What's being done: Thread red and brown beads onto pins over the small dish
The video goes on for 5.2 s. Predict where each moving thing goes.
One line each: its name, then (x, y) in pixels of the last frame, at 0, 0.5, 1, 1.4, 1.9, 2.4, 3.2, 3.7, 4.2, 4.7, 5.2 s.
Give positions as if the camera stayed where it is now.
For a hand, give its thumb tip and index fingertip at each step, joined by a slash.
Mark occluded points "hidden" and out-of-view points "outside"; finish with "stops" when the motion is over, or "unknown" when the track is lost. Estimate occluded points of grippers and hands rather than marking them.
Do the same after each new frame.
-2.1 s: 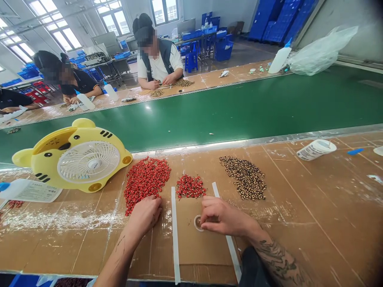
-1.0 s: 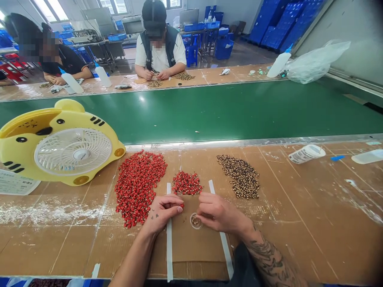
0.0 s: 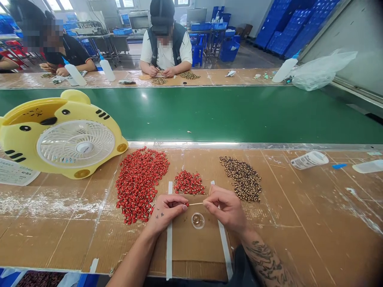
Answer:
thin wooden stick: (196, 204) (195, 205) hidden hidden hidden (194, 219) stops
brown metallic bead: hidden hidden hidden hidden (229, 183) (187, 200) (188, 202) (188, 203) (186, 205) (188, 199) hidden
left hand: (187, 206)/(188, 203) (188, 207)/(188, 205) (185, 204)/(186, 202) (186, 206)/(187, 203) (187, 206)/(186, 202) (183, 203)/(185, 200) (183, 203)/(188, 202) (184, 204)/(189, 205) (184, 206)/(188, 206) (183, 201)/(186, 202) (174, 180)/(179, 179)
right hand: (204, 202)/(206, 209) (202, 199)/(210, 210) (208, 198)/(216, 204) (237, 183)/(232, 184) (232, 185)/(229, 187) (190, 201)/(186, 203) (191, 202)/(190, 207) (189, 203)/(189, 206) (187, 205)/(186, 208) (192, 201)/(190, 200) (209, 194)/(204, 194)

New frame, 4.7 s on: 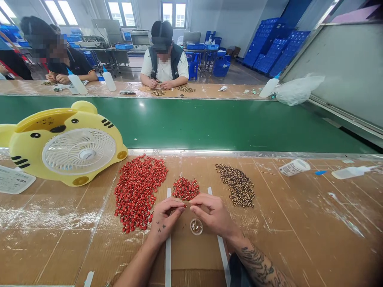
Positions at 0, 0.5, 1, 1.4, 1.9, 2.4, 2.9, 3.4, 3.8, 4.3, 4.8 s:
thin wooden stick: (195, 224) (196, 224) (196, 223) (197, 223) (197, 223) (197, 226) (196, 227) (195, 227) (196, 223) (197, 208) (194, 207)
left hand: (183, 207)/(185, 207) (174, 186)/(178, 185) (163, 184)/(168, 182) (157, 192)/(160, 195) (161, 193)/(166, 188) (186, 209)/(184, 203) (185, 209)/(184, 205) (182, 205)/(181, 201) (183, 205)/(182, 201) (186, 208)/(185, 206) (187, 209)/(185, 209)
right hand: (192, 206)/(189, 206) (207, 199)/(202, 200) (205, 205)/(202, 208) (198, 216)/(196, 214) (198, 217)/(197, 217) (199, 225)/(198, 227) (198, 226)/(202, 229) (197, 222)/(202, 228) (197, 221)/(202, 227) (206, 204)/(207, 213) (200, 204)/(205, 214)

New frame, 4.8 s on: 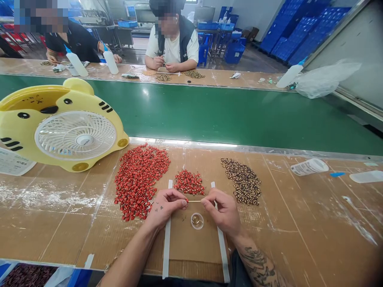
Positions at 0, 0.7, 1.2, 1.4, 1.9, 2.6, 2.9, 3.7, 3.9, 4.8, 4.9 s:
thin wooden stick: (196, 202) hidden hidden hidden (196, 217) (195, 219) (194, 220) (196, 217) (198, 218) stops
left hand: (188, 202)/(186, 202) (185, 199)/(185, 196) (184, 198)/(183, 195) (183, 198)/(183, 195) (184, 200)/(185, 196) (185, 200)/(186, 198) (185, 200)/(187, 198) (184, 200)/(186, 201) (185, 201)/(186, 201) (154, 184)/(156, 183) (154, 187)/(156, 187)
right hand: (203, 199)/(207, 209) (214, 190)/(217, 197) (231, 178)/(227, 180) (230, 178)/(227, 180) (192, 198)/(191, 200) (189, 199)/(189, 203) (187, 199)/(186, 205) (185, 200)/(188, 199) (186, 199)/(187, 198) (202, 212)/(202, 210) (200, 215)/(200, 213)

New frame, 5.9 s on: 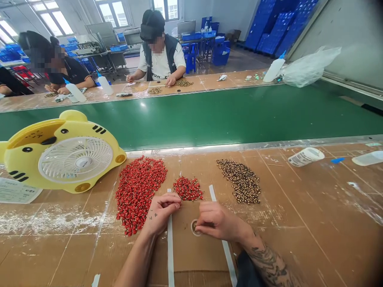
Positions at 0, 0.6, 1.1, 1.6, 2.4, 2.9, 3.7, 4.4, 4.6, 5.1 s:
thin wooden stick: (196, 226) (197, 224) (197, 209) (195, 208) hidden hidden (192, 227) stops
red bead: (180, 204) (185, 212) (188, 209) (188, 209) (188, 209) (187, 210) (181, 206) (183, 208) (183, 209) (181, 203)
left hand: (181, 206)/(181, 202) (186, 214)/(186, 210) (188, 210)/(189, 209) (189, 211)/(189, 209) (188, 210)/(187, 207) (188, 212)/(188, 209) (181, 208)/(183, 207) (182, 210)/(184, 210) (183, 211)/(183, 212) (179, 204)/(183, 204)
right hand: (196, 227)/(201, 229) (196, 222)/(202, 227) (205, 206)/(206, 212) (201, 205)/(205, 213) (225, 180)/(223, 182) (225, 175)/(222, 179) (186, 205)/(186, 205) (184, 209)/(184, 210) (184, 210)/(185, 212) (195, 201)/(192, 200)

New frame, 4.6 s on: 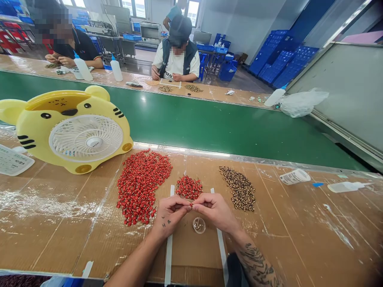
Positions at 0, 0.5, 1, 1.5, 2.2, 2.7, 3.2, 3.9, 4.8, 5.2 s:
thin wooden stick: (199, 222) (200, 222) (201, 221) (202, 221) (200, 221) (201, 223) (201, 224) (201, 224) (200, 209) (202, 211)
red bead: hidden hidden hidden hidden hidden (181, 192) (188, 205) (190, 209) stops
left hand: (191, 207)/(191, 208) (186, 201)/(190, 201) (185, 183)/(189, 179) (159, 184)/(162, 184) (167, 189)/(168, 194) (179, 193)/(180, 191) (189, 207)/(187, 203) (192, 211)/(189, 208) (194, 212)/(193, 211) (194, 211)/(193, 210)
right hand: (193, 206)/(192, 209) (203, 200)/(199, 198) (213, 200)/(210, 203) (202, 217)/(199, 216) (200, 218)/(200, 218) (201, 218)/(202, 220) (204, 223)/(206, 229) (204, 223)/(208, 230) (207, 208)/(210, 216) (211, 206)/(222, 219)

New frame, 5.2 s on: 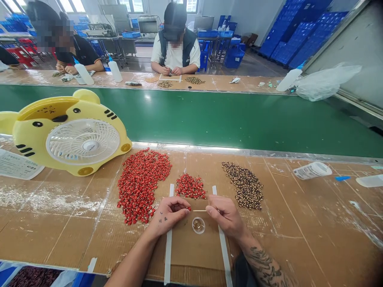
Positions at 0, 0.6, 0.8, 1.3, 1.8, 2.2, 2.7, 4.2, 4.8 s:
thin wooden stick: (199, 210) hidden hidden hidden hidden (196, 222) (196, 222) hidden hidden
brown metallic bead: hidden hidden hidden hidden (217, 179) (189, 206) (188, 205) hidden hidden
left hand: (191, 211)/(191, 209) (190, 212)/(189, 209) (189, 213)/(188, 210) (190, 212)/(189, 210) (187, 208)/(187, 206) (185, 206)/(186, 204) (186, 207)/(189, 206) (175, 187)/(178, 185) (170, 178)/(173, 177)
right hand: (208, 206)/(221, 219) (238, 183)/(234, 181) (234, 183)/(230, 183) (233, 178)/(227, 177) (219, 181)/(215, 182) (190, 205)/(190, 208) (189, 206)/(188, 209) (209, 196)/(207, 200) (209, 203)/(208, 207)

